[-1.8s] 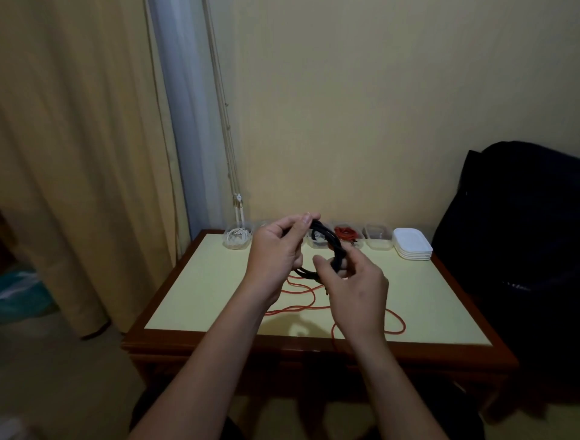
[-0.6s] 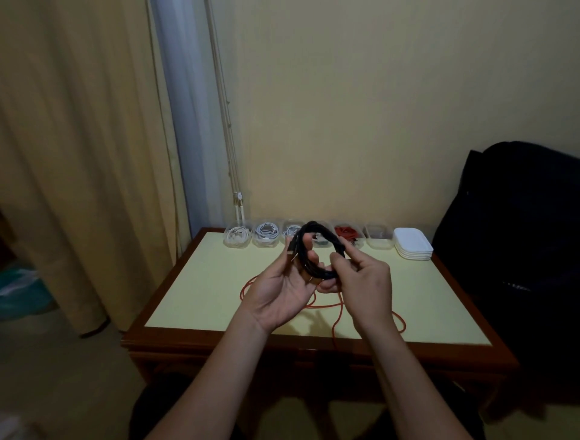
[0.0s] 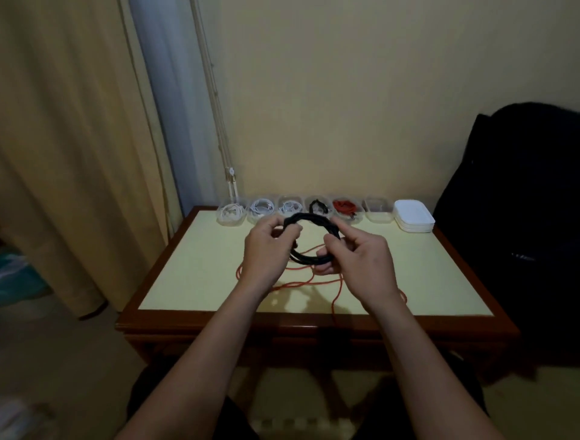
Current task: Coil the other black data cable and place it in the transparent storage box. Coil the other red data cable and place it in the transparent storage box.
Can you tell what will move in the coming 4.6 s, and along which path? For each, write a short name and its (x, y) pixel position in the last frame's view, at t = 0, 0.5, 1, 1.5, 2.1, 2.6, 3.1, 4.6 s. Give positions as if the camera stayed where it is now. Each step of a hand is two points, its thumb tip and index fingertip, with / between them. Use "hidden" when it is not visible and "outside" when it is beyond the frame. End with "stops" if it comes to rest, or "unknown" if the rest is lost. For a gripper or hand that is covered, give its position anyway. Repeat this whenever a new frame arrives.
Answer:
black data cable: (312, 239) (331, 255) (338, 260) (372, 219) (380, 210) stops
red data cable: (313, 282) (313, 282) (313, 282) (313, 282) (313, 282) (313, 282) (313, 282) (320, 248)
left hand: (295, 227)/(297, 235) (319, 241)/(325, 249) (329, 252)/(329, 260) (324, 250)/(314, 237) (324, 252)/(314, 241) (324, 252)/(313, 241) (308, 251)/(301, 245) (284, 239)/(281, 229)
right hand: (327, 239)/(330, 216) (345, 253)/(346, 242) (352, 251)/(348, 246) (382, 215)/(382, 212) (383, 203)/(381, 201) (377, 202)/(375, 199) (332, 272)/(333, 260) (317, 210)/(315, 209)

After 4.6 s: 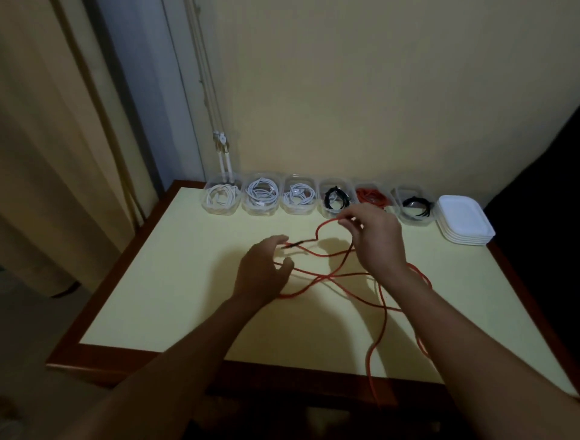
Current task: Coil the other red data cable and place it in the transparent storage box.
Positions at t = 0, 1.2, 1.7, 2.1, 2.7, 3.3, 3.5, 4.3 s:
red data cable: (340, 272) (386, 397) outside outside outside outside outside outside
left hand: (288, 261)/(285, 241) (344, 254)/(354, 316) (349, 338)/(367, 409) (237, 272)/(256, 287) (412, 436)/outside (390, 414)/outside (397, 420)/outside outside/(442, 412)
right hand: (343, 221)/(341, 220) (451, 259)/(427, 264) (477, 403)/(444, 414) (431, 405)/(428, 428) outside outside outside outside

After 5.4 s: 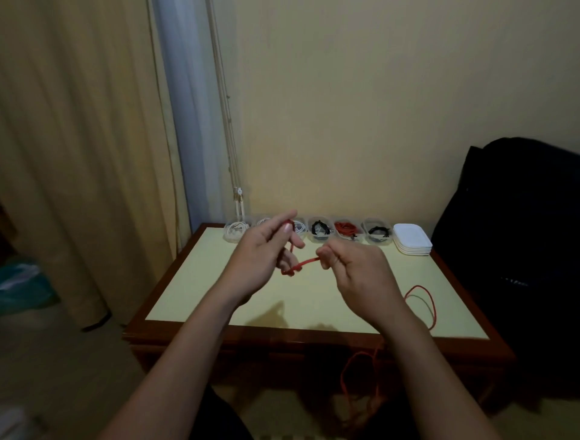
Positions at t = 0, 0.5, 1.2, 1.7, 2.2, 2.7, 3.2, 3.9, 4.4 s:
red data cable: (304, 264) (319, 259) (320, 276) (292, 247) (260, 237) (284, 261) (330, 298) (334, 276) (329, 271)
left hand: (286, 227)/(295, 211) (299, 219)/(323, 219) (303, 222)/(325, 225) (262, 215)/(286, 212) (225, 213)/(241, 202) (272, 218)/(284, 210) (326, 247)/(346, 258) (318, 243)/(340, 233) (304, 232)/(330, 242)
right hand: (322, 245)/(328, 266) (332, 222)/(316, 244) (324, 218)/(303, 228) (342, 240)/(340, 251) (364, 258)/(363, 262) (333, 269)/(340, 297) (331, 254)/(327, 266) (356, 229)/(332, 260) (344, 230)/(340, 276)

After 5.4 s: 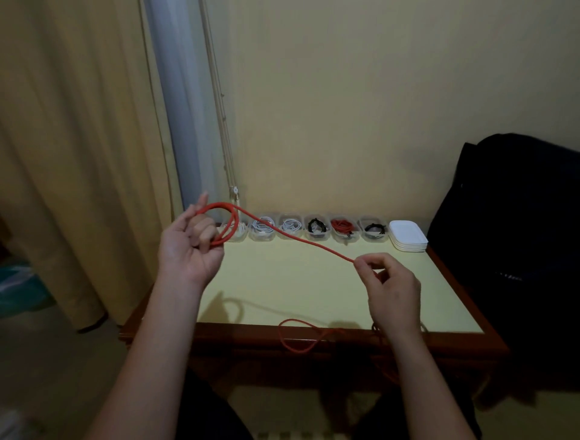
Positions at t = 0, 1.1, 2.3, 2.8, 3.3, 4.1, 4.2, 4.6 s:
red data cable: (228, 224) (274, 240) (315, 283) (326, 291) (320, 274) (241, 235) (250, 242) (310, 276)
left hand: (197, 207)/(210, 192) (251, 219)/(263, 209) (312, 250)/(329, 252) (326, 251)/(338, 256) (306, 237)/(324, 235) (212, 214)/(223, 206) (226, 213)/(228, 204) (300, 258)/(307, 241)
right hand: (357, 262)/(356, 264) (314, 268)/(307, 282) (330, 250)/(335, 263) (339, 248)/(337, 277) (340, 244)/(334, 268) (353, 287)/(350, 296) (339, 290)/(338, 302) (338, 259)/(336, 284)

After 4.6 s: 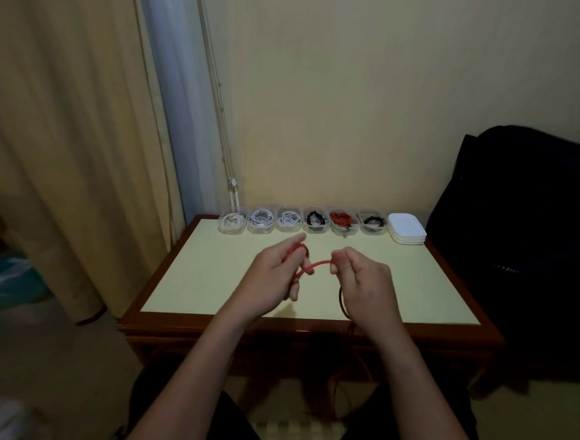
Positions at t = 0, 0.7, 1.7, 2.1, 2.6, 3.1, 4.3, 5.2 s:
red data cable: (308, 268) (323, 291) (306, 268) (309, 277) (314, 283) (311, 291) (274, 260) (285, 259)
left hand: (299, 249)/(305, 233) (324, 255)/(333, 247) (308, 244)/(307, 244) (310, 256)/(305, 268) (299, 272)/(293, 280) (305, 264)/(296, 274) (248, 232)/(242, 240) (289, 229)/(279, 240)
right hand: (337, 250)/(334, 275) (340, 246)/(324, 267) (335, 256)/(330, 253) (332, 264)/(321, 255) (335, 282)/(335, 281) (326, 283)/(330, 264) (392, 277)/(396, 292) (280, 271)/(274, 280)

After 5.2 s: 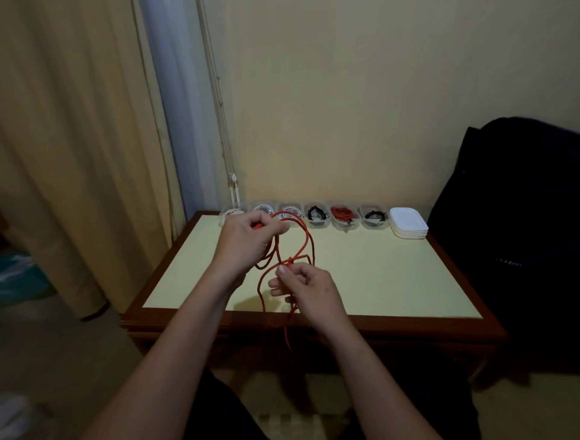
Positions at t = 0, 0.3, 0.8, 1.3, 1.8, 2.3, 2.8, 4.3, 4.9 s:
red data cable: (286, 254) (275, 249) (266, 247) (277, 256) (287, 244) (284, 244) (285, 258) (290, 260) (297, 240)
left hand: (289, 223)/(280, 235) (250, 214)/(244, 225) (260, 207)/(253, 220) (279, 216)/(272, 229) (263, 211)/(255, 226) (260, 211)/(254, 222) (288, 220)/(279, 232) (300, 222)/(298, 228) (280, 203)/(282, 214)
right hand: (282, 266)/(276, 275) (363, 263)/(352, 270) (351, 286)/(353, 266) (287, 265)/(289, 255) (362, 266)/(352, 252) (386, 284)/(379, 278) (295, 241)/(297, 250) (314, 233)/(313, 229) (326, 261)/(321, 262)

